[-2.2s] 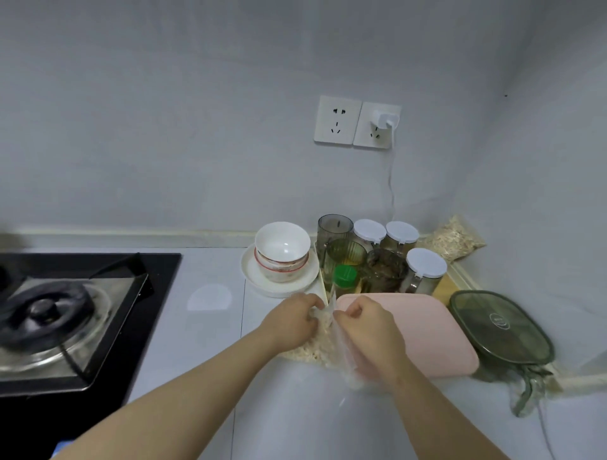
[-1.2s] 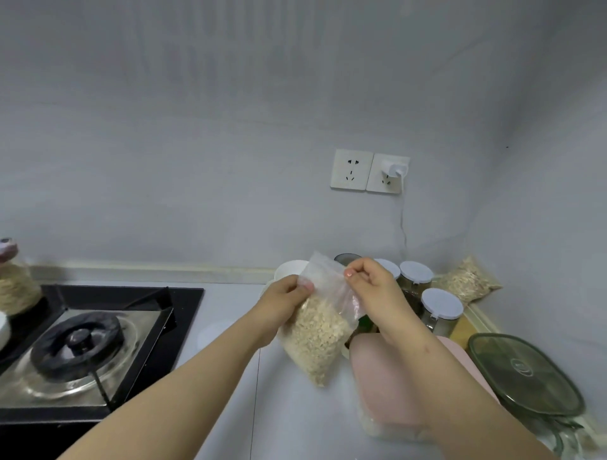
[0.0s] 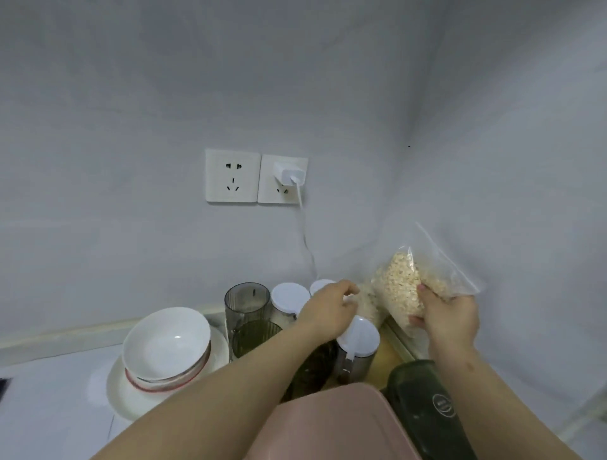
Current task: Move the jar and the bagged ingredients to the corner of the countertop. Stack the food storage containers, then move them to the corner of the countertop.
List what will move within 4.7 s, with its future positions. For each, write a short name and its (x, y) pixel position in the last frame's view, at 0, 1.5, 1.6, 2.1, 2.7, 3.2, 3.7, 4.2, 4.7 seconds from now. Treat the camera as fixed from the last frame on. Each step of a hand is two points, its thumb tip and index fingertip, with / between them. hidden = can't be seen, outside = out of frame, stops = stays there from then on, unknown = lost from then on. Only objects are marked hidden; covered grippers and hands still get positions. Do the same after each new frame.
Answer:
clear zip bag of oats: (417, 285) (407, 336) (404, 335) (404, 339) (405, 352) (405, 352) hidden hidden hidden
left hand: (353, 296)/(356, 283) (370, 345)/(366, 321) (370, 345)/(365, 320) (369, 345)/(365, 320) (348, 317)/(345, 306) (29, 418)/(48, 417) unknown
right hand: (418, 284)/(424, 275) (396, 349)/(418, 350) (398, 345)/(414, 350) (400, 342)/(419, 353) (425, 321)/(432, 305) (130, 417)/(114, 410) unknown

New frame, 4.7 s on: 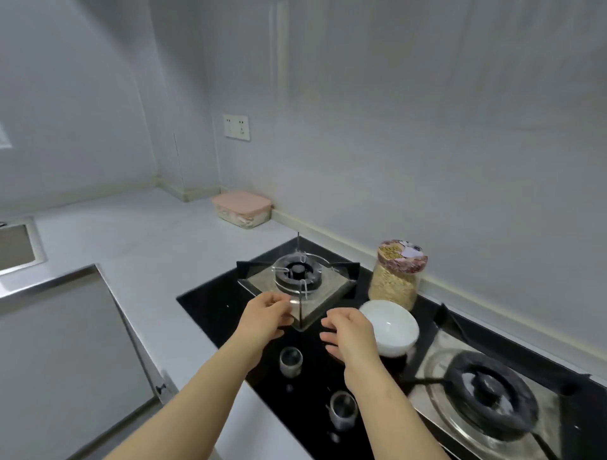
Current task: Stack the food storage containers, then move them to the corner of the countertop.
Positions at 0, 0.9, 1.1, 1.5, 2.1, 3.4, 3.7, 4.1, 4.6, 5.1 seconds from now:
pink-lidded container with pale strips of food: (243, 209) (243, 209) (243, 209) (243, 209) (241, 208) (215, 212) (219, 202) (260, 214) (340, 332) outside
left hand: (288, 300)/(295, 298) (207, 223)/(210, 224) (201, 220)/(205, 221) (207, 217)/(206, 217) (224, 200)/(221, 207) (193, 205)/(193, 208) (195, 189)/(200, 195) (232, 199)/(235, 204) (301, 289)/(309, 293) (545, 449)/(538, 439)
right hand: (331, 315)/(327, 309) (226, 234)/(224, 231) (227, 227)/(224, 224) (231, 221)/(231, 225) (246, 208)/(254, 218) (221, 210)/(230, 217) (224, 202)/(235, 207) (259, 220)/(276, 231) (349, 384)/(357, 389) outside

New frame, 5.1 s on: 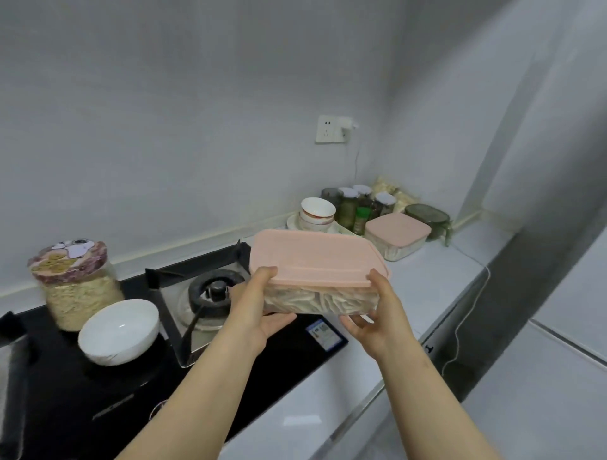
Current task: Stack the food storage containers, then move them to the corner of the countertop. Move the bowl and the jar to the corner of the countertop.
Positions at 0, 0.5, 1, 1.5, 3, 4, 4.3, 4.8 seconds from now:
pink-lidded container with pale strips of food: (319, 271) (380, 225) (423, 201) (424, 201) (432, 199) (405, 197) stops
plain white bowl: (119, 332) (119, 332) (119, 332) (119, 332) (119, 332) (119, 332) (119, 332) (130, 327)
left hand: (280, 270)/(272, 272) (336, 226)/(337, 235) (383, 212)/(379, 219) (387, 218)/(388, 224) (393, 218)/(379, 218) (324, 232)/(326, 229) (244, 267)/(250, 256) (129, 321)/(96, 319)
right hand: (365, 272)/(362, 276) (409, 235)/(410, 237) (437, 209)/(436, 212) (435, 209)/(431, 214) (421, 218)/(424, 218) (349, 235)/(343, 240) (270, 260)/(265, 261) (190, 285)/(185, 285)

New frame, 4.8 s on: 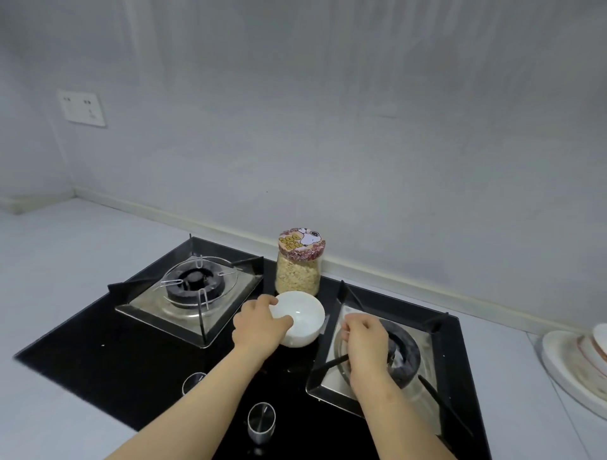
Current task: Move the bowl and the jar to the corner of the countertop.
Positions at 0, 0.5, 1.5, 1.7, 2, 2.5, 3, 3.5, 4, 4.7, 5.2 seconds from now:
plain white bowl: (297, 318) (301, 316) (325, 277) (353, 293) (414, 316) (535, 342) outside outside outside outside outside
left hand: (286, 315)/(274, 296) (323, 327)/(292, 287) (349, 301)/(318, 246) (378, 322)/(351, 254) (405, 285)/(381, 266) (528, 318)/(526, 333) outside outside (606, 333)/(606, 329) (574, 301)/(561, 293) (388, 281)/(380, 267)
right hand: (346, 323)/(341, 321) (369, 324)/(361, 319) (357, 286)/(348, 285) (366, 290)/(359, 285) (443, 319)/(431, 311) (594, 345)/(573, 342) outside outside outside outside (440, 295)/(433, 286)

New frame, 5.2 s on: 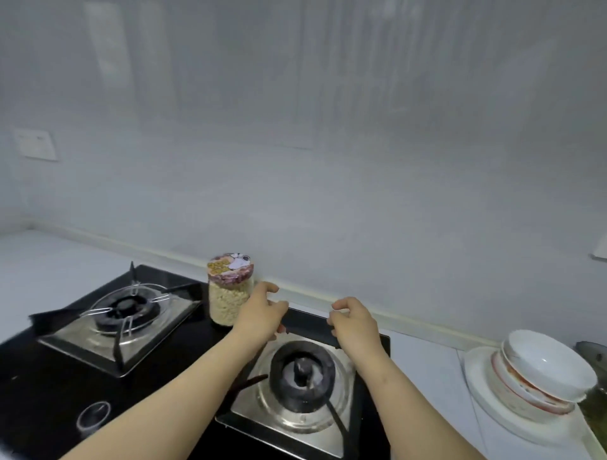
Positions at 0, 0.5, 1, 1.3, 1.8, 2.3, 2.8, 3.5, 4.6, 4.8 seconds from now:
oat jar with cartoon lid: (230, 289) (230, 289) (232, 293) (232, 295) (230, 308) (228, 308) (231, 312) (240, 314) (390, 318) (442, 336)
left hand: (285, 301)/(281, 288) (201, 276)/(195, 268) (241, 279)/(227, 250) (247, 274)/(232, 252) (233, 293)/(235, 257) (221, 316)/(216, 280) (219, 322)/(214, 287) (213, 300)/(217, 307) (372, 323)/(383, 322) (454, 372)/(419, 319)
right hand: (335, 313)/(329, 305) (247, 285)/(248, 277) (243, 278)/(252, 272) (251, 282)/(259, 275) (255, 288)/(260, 280) (200, 293)/(215, 277) (198, 297)/(229, 263) (227, 289)/(255, 268) (387, 290)/(413, 274) (443, 313)/(469, 296)

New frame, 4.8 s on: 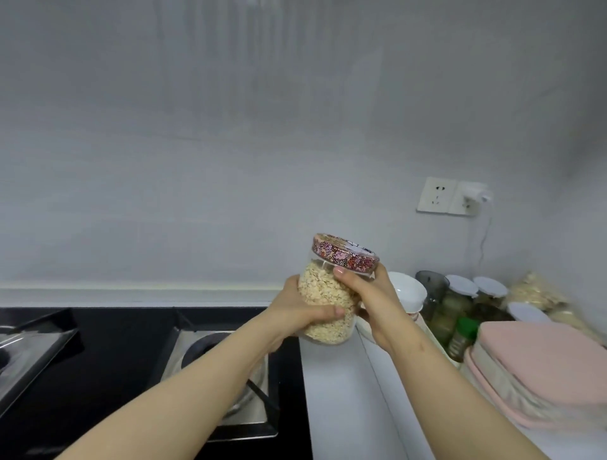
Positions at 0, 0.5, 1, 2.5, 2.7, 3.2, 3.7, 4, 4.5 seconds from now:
oat jar with cartoon lid: (334, 289) (416, 330) (440, 350) (431, 360) (433, 355) (440, 350) stops
left hand: (344, 311)/(316, 280) (429, 359)/(389, 320) (456, 382)/(411, 344) (429, 395)/(405, 344) (432, 386)/(407, 341) (436, 378)/(411, 340) (443, 386)/(413, 350) (455, 398)/(437, 399) (511, 408)/(504, 410)
right hand: (331, 268)/(347, 252) (418, 310)/(431, 291) (433, 341)/(444, 315) (428, 401)/(442, 374) (431, 397)/(438, 387) (431, 389)/(440, 398) (445, 404)/(450, 409) (495, 442)/(498, 446) (541, 435)/(556, 420)

